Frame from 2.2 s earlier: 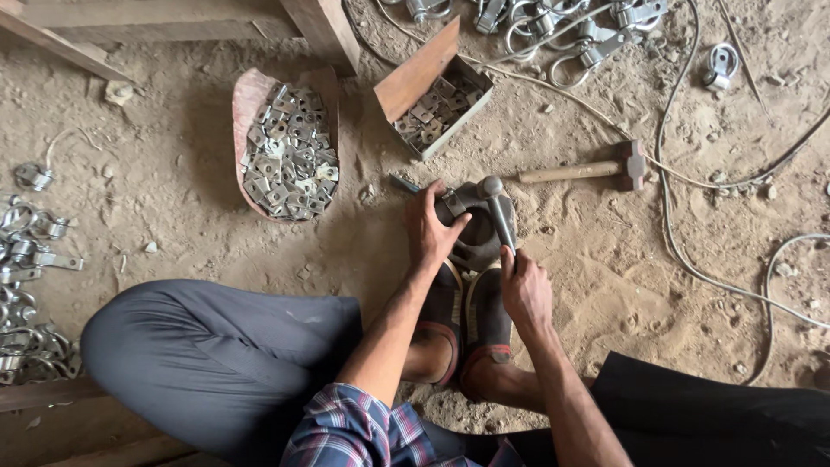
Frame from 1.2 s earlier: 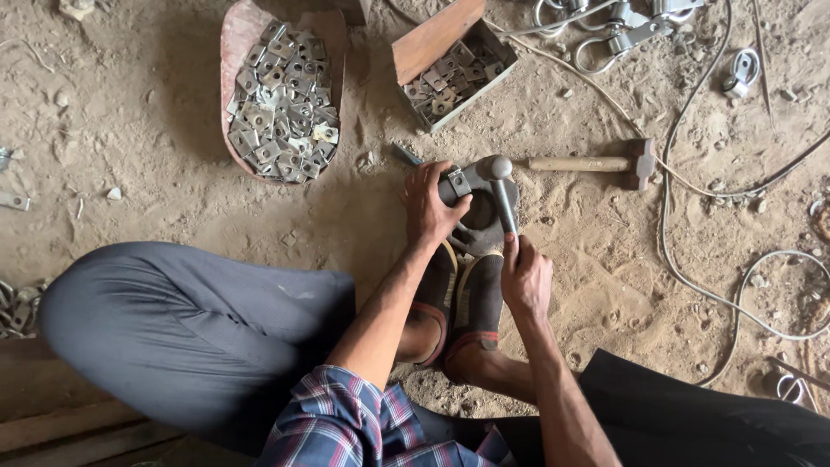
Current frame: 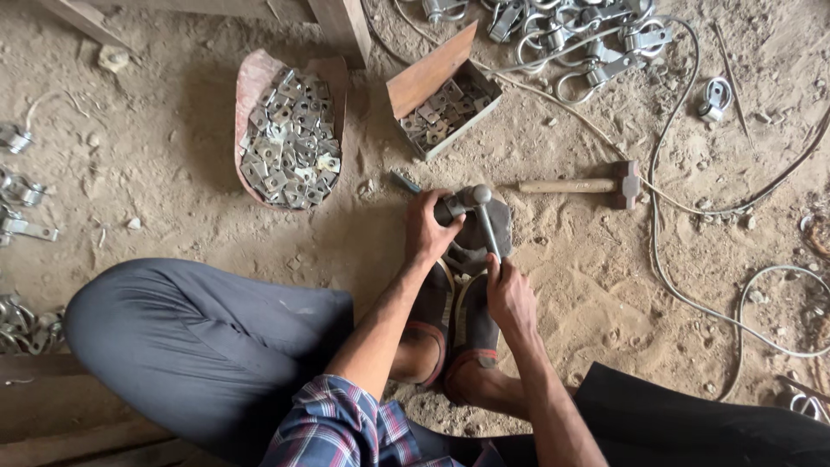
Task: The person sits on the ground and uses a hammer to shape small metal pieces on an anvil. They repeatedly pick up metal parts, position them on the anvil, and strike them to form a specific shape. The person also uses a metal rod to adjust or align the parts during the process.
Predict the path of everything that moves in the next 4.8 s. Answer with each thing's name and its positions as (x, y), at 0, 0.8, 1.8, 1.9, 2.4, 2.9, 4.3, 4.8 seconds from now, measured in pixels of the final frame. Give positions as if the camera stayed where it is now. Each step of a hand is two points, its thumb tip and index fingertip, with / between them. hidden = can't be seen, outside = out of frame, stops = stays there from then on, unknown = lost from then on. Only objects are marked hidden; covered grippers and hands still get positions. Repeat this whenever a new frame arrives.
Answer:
right hand: (489, 262)/(504, 264) (490, 258)/(493, 272) (488, 259)/(490, 274) stops

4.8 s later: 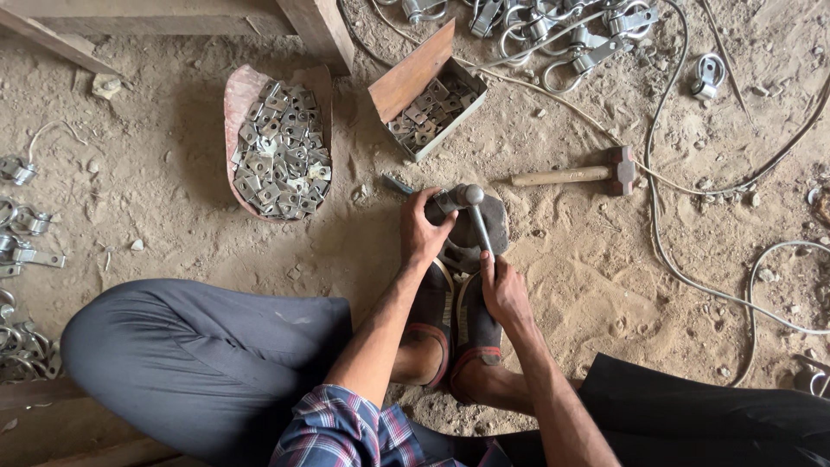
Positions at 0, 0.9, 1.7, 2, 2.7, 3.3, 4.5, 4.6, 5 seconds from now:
ball-peen hammer with metal handle: (479, 223) (480, 221) (488, 213) (483, 219) (485, 229) (485, 227) (481, 223) (481, 225) (499, 217)
left hand: (455, 214)/(438, 190) (456, 214)/(438, 185) (455, 216)/(438, 193) (455, 218)/(438, 194) (455, 218)/(443, 195) (456, 216)/(445, 193) (450, 215)/(437, 188) (447, 217)/(433, 186) (414, 212)/(409, 186)
right hand: (485, 254)/(486, 273) (487, 252)/(489, 267) (496, 247)/(501, 261) (494, 251)/(497, 275) (490, 259)/(499, 272) (488, 257)/(498, 267) (486, 255)/(491, 270) (487, 254)/(492, 273) (504, 244)/(502, 264)

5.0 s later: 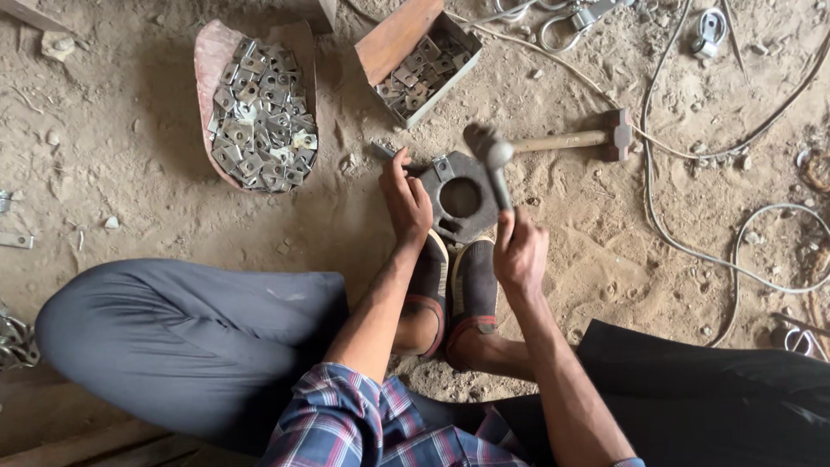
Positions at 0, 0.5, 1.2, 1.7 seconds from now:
ball-peen hammer with metal handle: (499, 182) (467, 191) (506, 189) (516, 184)
left hand: (411, 178)/(405, 150) (424, 183)/(419, 152) (465, 164)/(443, 136) (465, 165)/(450, 155)
right hand: (505, 209)/(502, 230) (480, 223)/(489, 247) (512, 217)/(504, 233) (521, 217)/(514, 239)

